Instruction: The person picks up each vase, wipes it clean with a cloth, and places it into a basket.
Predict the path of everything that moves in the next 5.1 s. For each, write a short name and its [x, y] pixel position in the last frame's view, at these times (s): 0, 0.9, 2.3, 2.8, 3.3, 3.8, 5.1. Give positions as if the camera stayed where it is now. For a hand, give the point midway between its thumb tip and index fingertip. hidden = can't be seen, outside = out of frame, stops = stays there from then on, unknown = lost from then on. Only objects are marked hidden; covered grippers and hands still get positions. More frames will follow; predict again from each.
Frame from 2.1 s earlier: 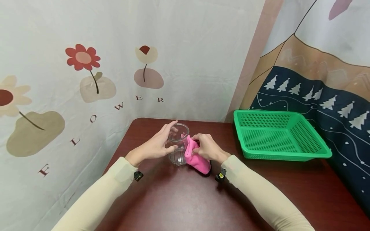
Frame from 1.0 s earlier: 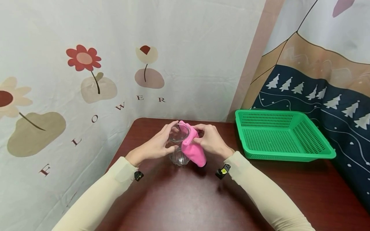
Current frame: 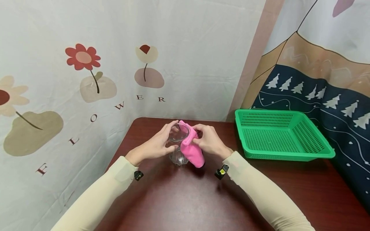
pink cloth: [191, 147] [192, 153] [198, 161] [199, 161] [199, 161] [199, 161] [196, 155]
right hand: [185, 135] [183, 142] [189, 152] [190, 153] [189, 150] [189, 149] [186, 143]

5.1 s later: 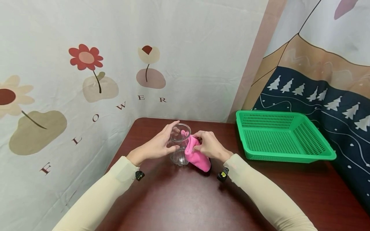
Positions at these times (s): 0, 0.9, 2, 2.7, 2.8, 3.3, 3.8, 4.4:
pink cloth: [197, 156] [193, 148] [193, 151] [197, 157] [197, 158] stops
right hand: [187, 143] [186, 135] [181, 142] [184, 149] [184, 151] [188, 155] [187, 151] [188, 149]

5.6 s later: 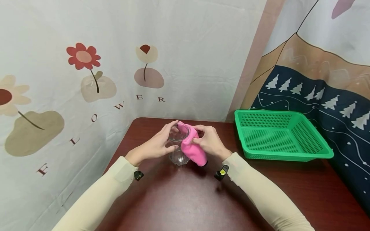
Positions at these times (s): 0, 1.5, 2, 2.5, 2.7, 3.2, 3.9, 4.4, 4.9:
pink cloth: [193, 147] [206, 142] [211, 155] [214, 152] [224, 154] stops
right hand: [185, 134] [201, 140] [201, 153] [201, 151] [203, 148] [226, 137] [275, 131] [301, 133] [306, 135]

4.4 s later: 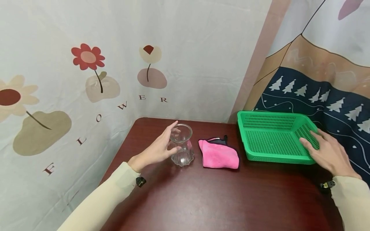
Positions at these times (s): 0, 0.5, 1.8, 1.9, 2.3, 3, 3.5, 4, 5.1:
clear glass vase: [182, 145] [182, 145] [189, 139] [193, 138] [214, 131] [255, 118] [278, 119] [293, 130] [283, 143]
left hand: [174, 135] [173, 140] [183, 140] [187, 139] [206, 132] [248, 119] [272, 122] [283, 135] [267, 144]

